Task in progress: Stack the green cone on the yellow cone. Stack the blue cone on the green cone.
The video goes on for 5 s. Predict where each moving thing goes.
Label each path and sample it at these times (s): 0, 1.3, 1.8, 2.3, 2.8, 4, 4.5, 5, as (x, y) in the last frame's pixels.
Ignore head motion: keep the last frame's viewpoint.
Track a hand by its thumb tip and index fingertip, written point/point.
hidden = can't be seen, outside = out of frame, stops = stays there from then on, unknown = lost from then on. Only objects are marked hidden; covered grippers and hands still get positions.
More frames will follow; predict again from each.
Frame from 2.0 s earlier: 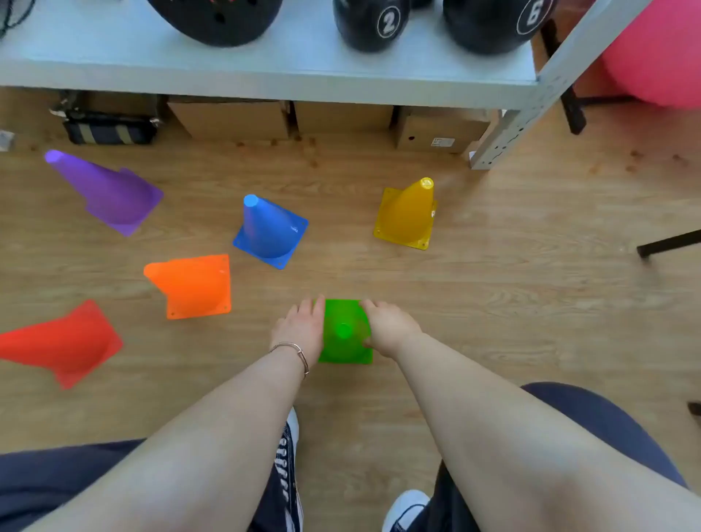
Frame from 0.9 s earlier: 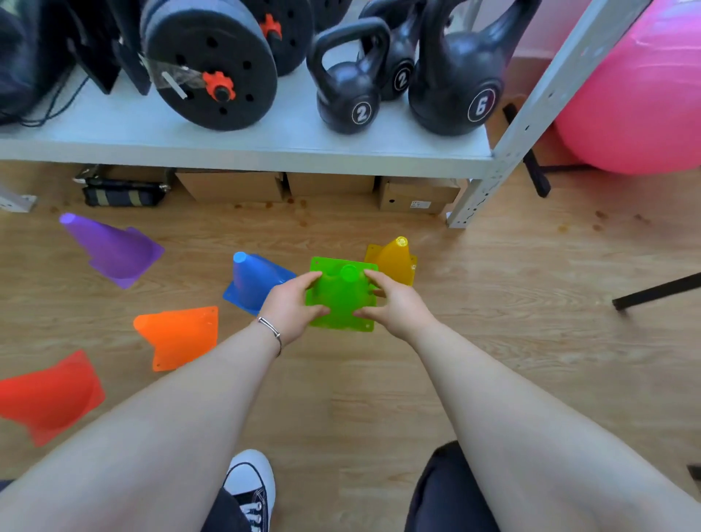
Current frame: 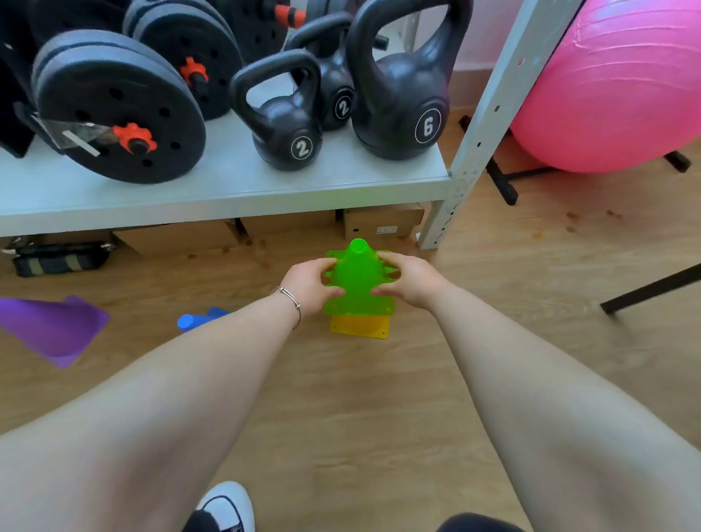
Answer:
green cone: (358, 281) (340, 331) (327, 349) stops
blue cone: (203, 319) (203, 319) (203, 319) (203, 319) (203, 319) (212, 340) (195, 324) (238, 282)
left hand: (343, 292)/(336, 260) (327, 344)/(320, 312) (317, 364)/(303, 335) (288, 355)/(287, 326) (199, 284)/(176, 234) (190, 349)/(200, 315) (180, 342)/(178, 305) (232, 299)/(216, 267)
right hand: (371, 296)/(378, 254) (350, 346)/(354, 306) (341, 366)/(341, 324) (360, 339)/(353, 321) (296, 282)/(304, 251) (226, 352)/(237, 322) (208, 334)/(218, 301) (255, 299)/(252, 251)

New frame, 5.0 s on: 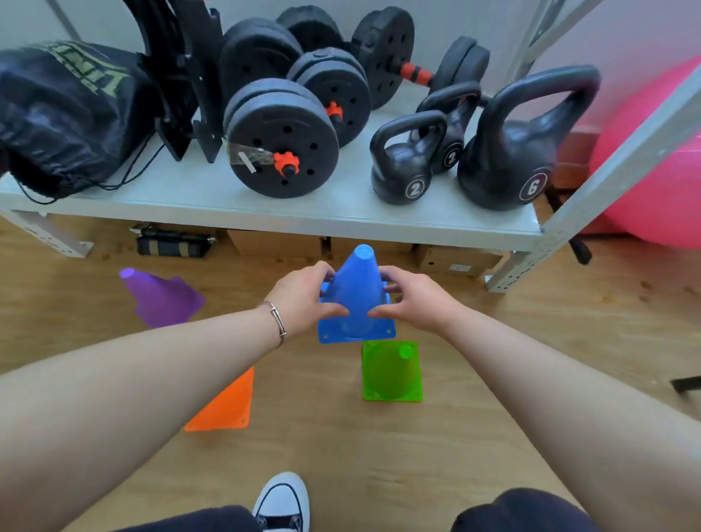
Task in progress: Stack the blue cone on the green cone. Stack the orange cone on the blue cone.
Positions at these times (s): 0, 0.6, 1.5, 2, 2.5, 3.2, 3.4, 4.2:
blue cone: (357, 297) (407, 359) (397, 368) (391, 364) stops
orange cone: (227, 406) (227, 406) (227, 406) (227, 406) (227, 406) (227, 406) (227, 406) (238, 361)
left hand: (348, 310)/(336, 281) (398, 369)/(391, 335) (386, 381)/(382, 351) (375, 357)/(363, 319) (276, 272)/(247, 238) (158, 386)/(135, 353) (173, 406)/(159, 374) (228, 384)/(223, 344)
right hand: (369, 314)/(367, 272) (415, 372)/(416, 336) (404, 387)/(412, 353) (432, 360)/(427, 329) (360, 292)/(377, 260) (228, 360)/(236, 332) (226, 389)/(231, 366) (252, 374)/(257, 334)

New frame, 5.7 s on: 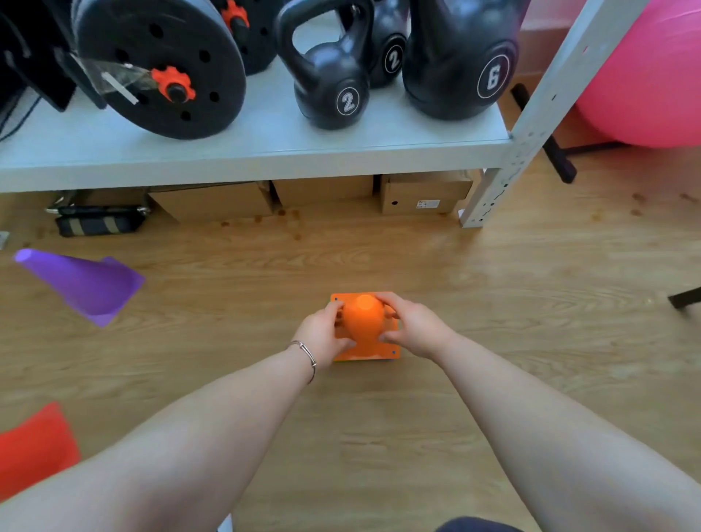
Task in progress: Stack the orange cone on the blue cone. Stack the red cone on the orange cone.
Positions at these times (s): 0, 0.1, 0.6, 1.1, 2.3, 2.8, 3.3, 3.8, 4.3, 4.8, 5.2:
orange cone: (365, 324) (366, 324) (363, 325) (356, 337) stops
red cone: (35, 452) (35, 452) (35, 452) (35, 452) (35, 452) (35, 452) (36, 456) (46, 433) (121, 328) (286, 271) (358, 289)
left hand: (355, 346)/(342, 303) (355, 344)/(342, 303) (350, 345)/(340, 307) (333, 275)/(296, 234) outside outside outside outside (57, 362)/(43, 321) (244, 293)/(238, 248) (336, 305)/(332, 264)
right hand: (381, 342)/(378, 299) (381, 342)/(377, 299) (381, 340)/(375, 302) (379, 273)/(394, 224) (15, 330)/(18, 271) (23, 411)/(13, 365) (4, 466)/outside (10, 449)/(11, 405) (90, 341)/(83, 295) (286, 284)/(282, 234) (370, 304)/(368, 258)

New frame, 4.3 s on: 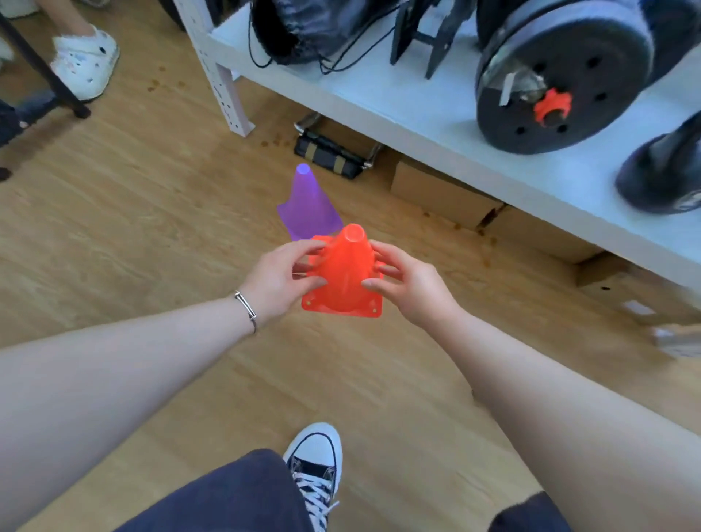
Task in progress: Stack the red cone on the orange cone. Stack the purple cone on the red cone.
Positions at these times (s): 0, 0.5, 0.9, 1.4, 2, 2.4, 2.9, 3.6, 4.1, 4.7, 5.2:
red cone: (345, 272) (541, 321) (580, 369) (532, 393) (521, 389) (510, 395) stops
left hand: (322, 285)/(326, 246) (531, 334)/(542, 290) (580, 382)/(592, 342) (529, 403)/(538, 365) (519, 398)/(527, 362) (547, 376)/(550, 336) (590, 297)/(579, 232) (386, 216)/(374, 166) (289, 239)/(275, 201) (289, 215)/(281, 187) (302, 227)/(296, 204)
right hand: (363, 287)/(367, 244) (580, 351)/(590, 301) (616, 402)/(628, 356) (556, 423)/(567, 383) (543, 412)/(557, 382) (579, 412)/(610, 387) (636, 331)/(686, 303) (467, 235)/(498, 207) (371, 226)/(388, 205) (321, 219)/(325, 191) (327, 210)/(326, 197)

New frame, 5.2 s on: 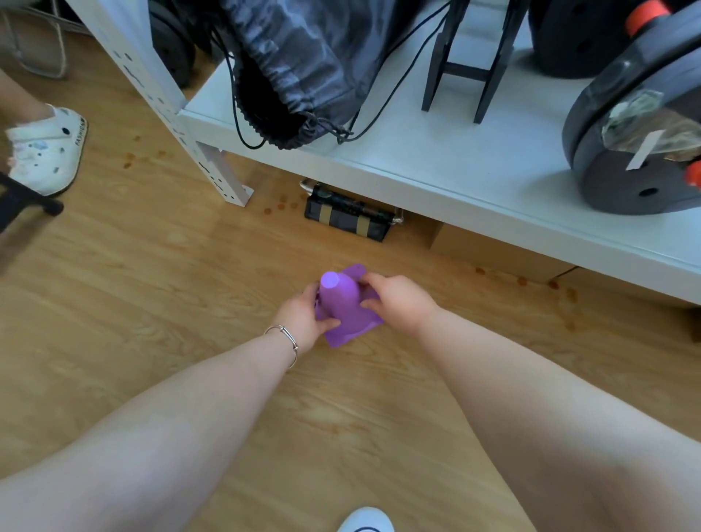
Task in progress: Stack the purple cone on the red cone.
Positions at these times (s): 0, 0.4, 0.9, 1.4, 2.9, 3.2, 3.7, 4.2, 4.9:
purple cone: (347, 306) (403, 336) (576, 405) outside outside (690, 526) (656, 507) (666, 520) outside
left hand: (337, 324)/(322, 291) (392, 351)/(390, 305) (561, 424)/(563, 362) outside outside/(695, 506) (652, 497)/(638, 462) (608, 477)/(601, 471) (615, 484)/(604, 480) outside
right hand: (366, 301)/(360, 279) (417, 350)/(417, 309) (610, 436)/(607, 368) outside outside outside (678, 491)/(685, 515) outside/(690, 512) outside

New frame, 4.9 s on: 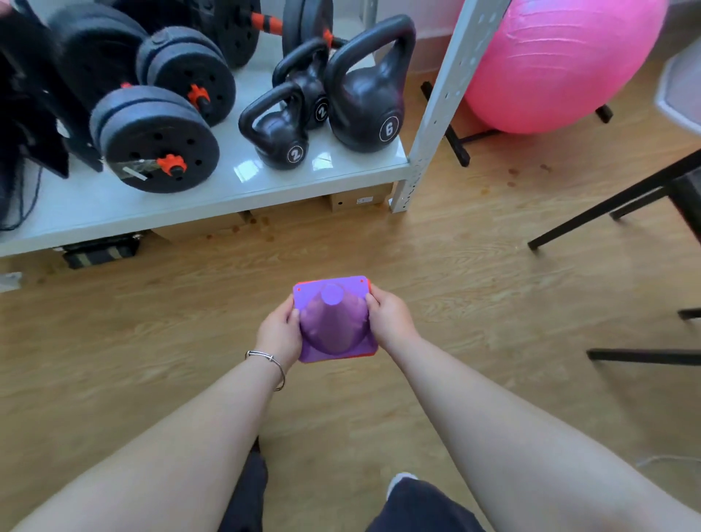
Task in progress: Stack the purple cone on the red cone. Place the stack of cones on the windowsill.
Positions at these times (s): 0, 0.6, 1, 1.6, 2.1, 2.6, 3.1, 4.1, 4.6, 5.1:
purple cone: (334, 318) (419, 408) hidden hidden hidden hidden hidden hidden hidden hidden
left hand: (295, 312)/(303, 294) (278, 396)/(258, 296) unknown
right hand: (371, 297)/(362, 289) (512, 321)/(479, 261) unknown

